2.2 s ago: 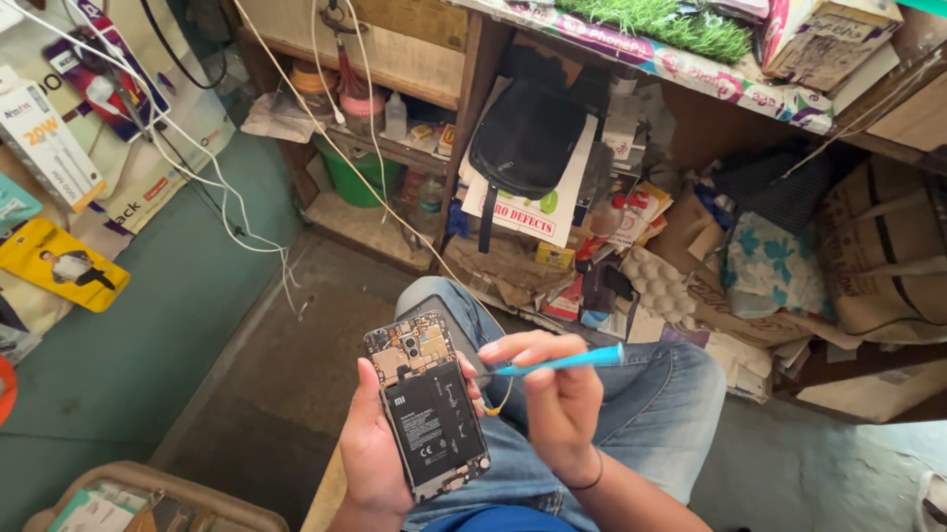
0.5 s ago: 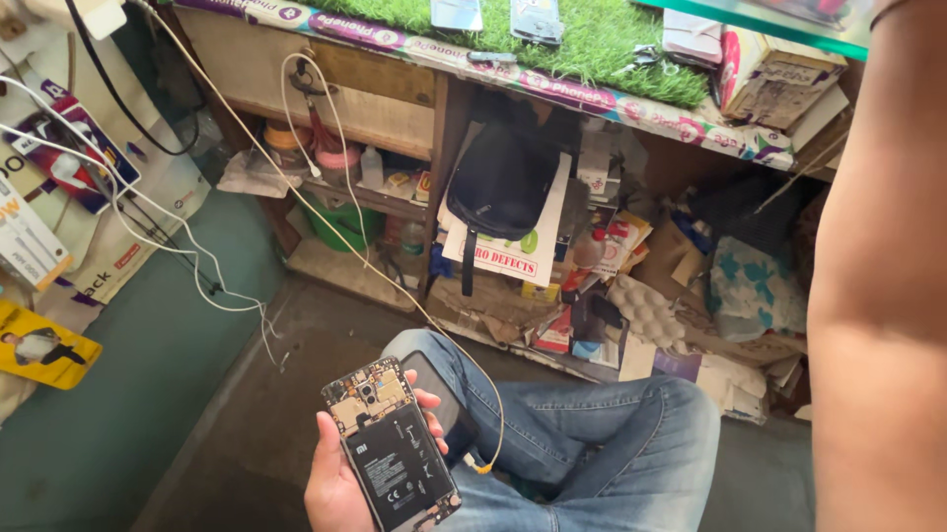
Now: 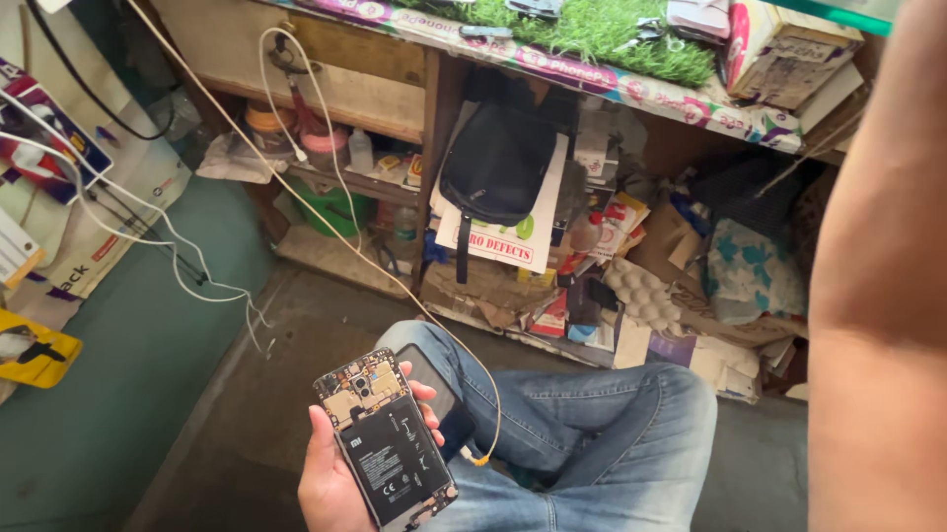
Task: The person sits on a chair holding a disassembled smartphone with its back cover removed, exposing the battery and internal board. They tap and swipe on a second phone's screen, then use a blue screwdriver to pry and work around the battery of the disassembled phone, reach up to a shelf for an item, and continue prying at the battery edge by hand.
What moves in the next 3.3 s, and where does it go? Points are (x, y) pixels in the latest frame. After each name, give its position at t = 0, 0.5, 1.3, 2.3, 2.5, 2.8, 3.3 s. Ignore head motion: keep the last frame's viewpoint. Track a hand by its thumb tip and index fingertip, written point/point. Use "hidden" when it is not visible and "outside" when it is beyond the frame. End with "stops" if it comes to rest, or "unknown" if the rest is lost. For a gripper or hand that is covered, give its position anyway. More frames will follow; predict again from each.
disassembled smartphone: (385, 440) (386, 452) (382, 478) (374, 478) (374, 478) (373, 480) (356, 476)
knotted white USB cable: hidden (750, 75) (645, 326) (660, 333) (654, 330) (655, 327) (638, 302)
left hand: (307, 404)/(399, 365) (305, 412)/(404, 372) (298, 440)/(406, 396) (288, 443)/(397, 394) (286, 444)/(396, 395) (285, 446)/(396, 396) (271, 443)/(380, 395)

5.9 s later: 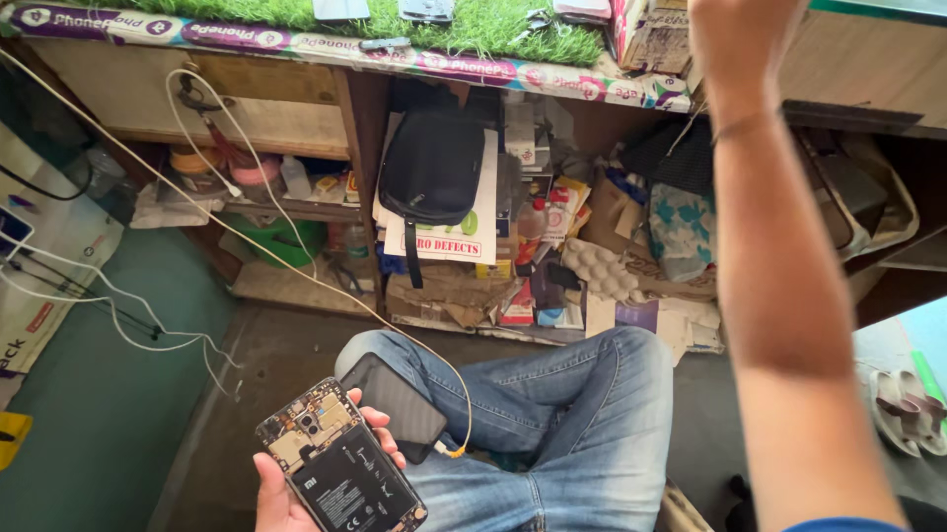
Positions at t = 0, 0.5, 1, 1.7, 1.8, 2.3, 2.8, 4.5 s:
disassembled smartphone: (340, 463) (342, 455) (350, 462) (350, 460) (348, 460) (351, 458) (375, 435) (358, 419)
left hand: (250, 450)/(350, 392) (251, 440)/(354, 384) (260, 440)/(363, 389) (260, 438)/(353, 382) (261, 436)/(352, 380) (264, 432)/(357, 376) (276, 430)/(385, 355) (274, 419)/(363, 346)

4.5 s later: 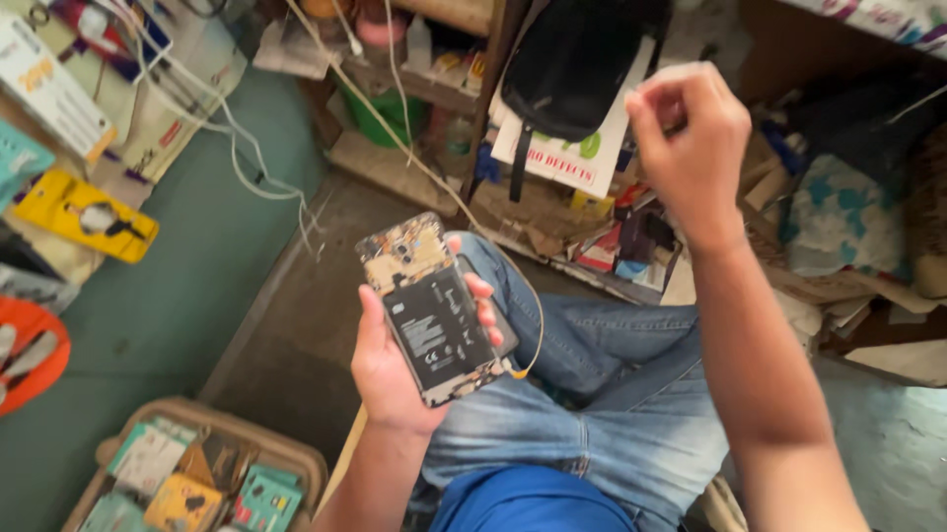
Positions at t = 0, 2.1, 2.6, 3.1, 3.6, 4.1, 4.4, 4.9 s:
disassembled smartphone: (432, 309) (401, 312) (416, 311) (433, 307) (342, 308) (336, 320) (412, 303) (445, 298)
left hand: (359, 285)/(451, 242) (339, 282)/(421, 251) (355, 280)/(434, 250) (365, 284)/(459, 245) (251, 312)/(361, 249) (252, 318)/(351, 253) (347, 274)/(434, 233) (384, 266)/(460, 237)
right hand: (635, 102)/(654, 106) outside unknown

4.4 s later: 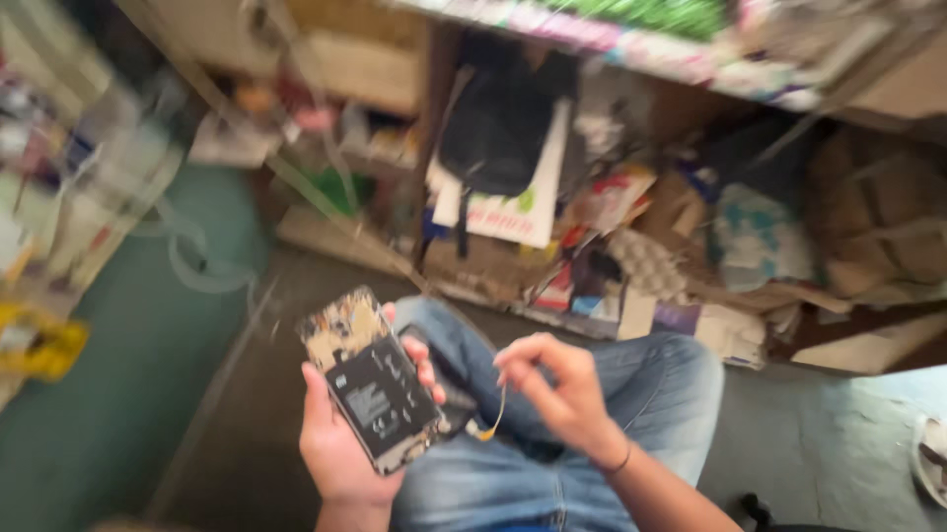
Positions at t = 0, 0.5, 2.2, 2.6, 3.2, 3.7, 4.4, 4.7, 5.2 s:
disassembled smartphone: (373, 380) (406, 369) (375, 396) (377, 397) (388, 319) (415, 324) (435, 344) (466, 330) (517, 322)
left hand: (301, 360)/(388, 305) (340, 346)/(415, 304) (303, 388)/(375, 335) (305, 388)/(384, 330) (315, 330)/(384, 287) (326, 309)/(394, 320) (327, 417)/(328, 418) (155, 531)/outside outside
right hand: (515, 366)/(505, 363) (487, 409)/(437, 401) unknown

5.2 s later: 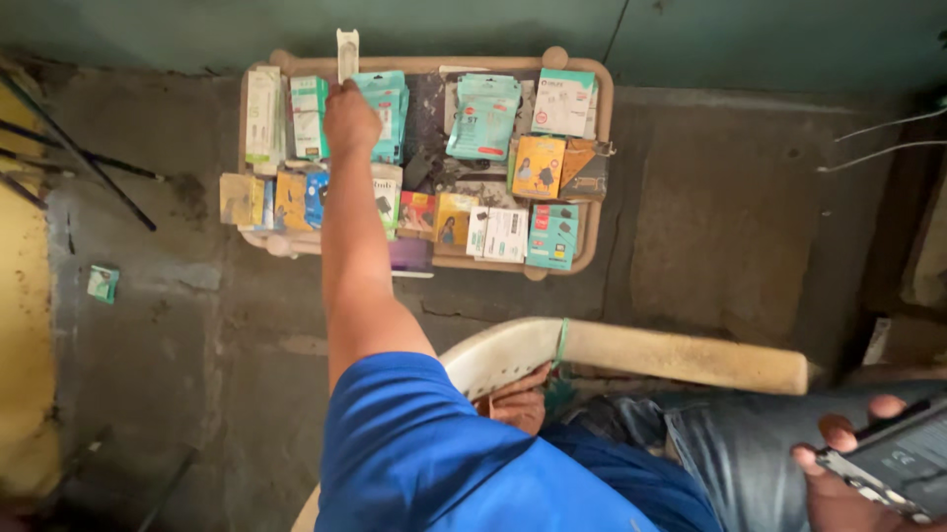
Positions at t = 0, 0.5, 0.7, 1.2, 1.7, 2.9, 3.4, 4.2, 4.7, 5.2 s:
disassembled smartphone: (903, 461) (828, 476) (824, 475) (823, 471) (824, 463) (816, 450) (855, 411) (909, 515) (899, 509) (918, 530)
teal cable packet with red stripes: hidden hidden hidden hidden hidden (334, 119) (603, 159) outside hidden hidden
stack of teal packets: (383, 115) (384, 113) (389, 118) (385, 129) (380, 137) (364, 112) (388, 96) stops
left hand: (381, 91)/(357, 59) (383, 121)/(377, 47) (395, 145)/(388, 52) (405, 162)/(390, 110) (417, 118)/(382, 76) (354, 111)/(342, 84) (532, 207)/(540, 214) (831, 385)/(821, 376) unknown
right hand: outside/(925, 420) (880, 452)/(849, 414) (885, 455)/(859, 418) (883, 448)/(855, 413) (884, 452)/(865, 400) (867, 458)/(842, 393) (895, 490)/(841, 395) outside/(898, 479) outside/(897, 483) outside/(926, 501)

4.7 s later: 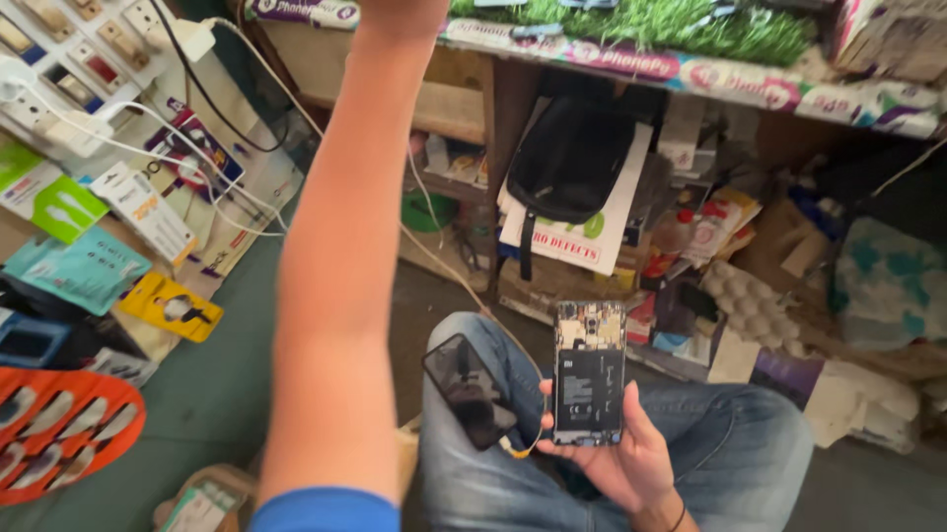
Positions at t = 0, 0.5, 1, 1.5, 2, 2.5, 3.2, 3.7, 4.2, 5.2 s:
disassembled smartphone: (589, 372) (607, 363) (524, 377) (360, 404) (353, 415) (381, 401) (382, 398) (388, 397) (400, 395) (474, 370)
right hand: (636, 384)/(567, 370) (652, 375)/(584, 354) (595, 370)/(519, 357) (642, 371)/(613, 369) (611, 368)/(598, 371) (629, 281)/(606, 263) (723, 197)/(696, 197) (787, 160)/(760, 135) (694, 186)/(672, 175) (534, 462)/(561, 380)

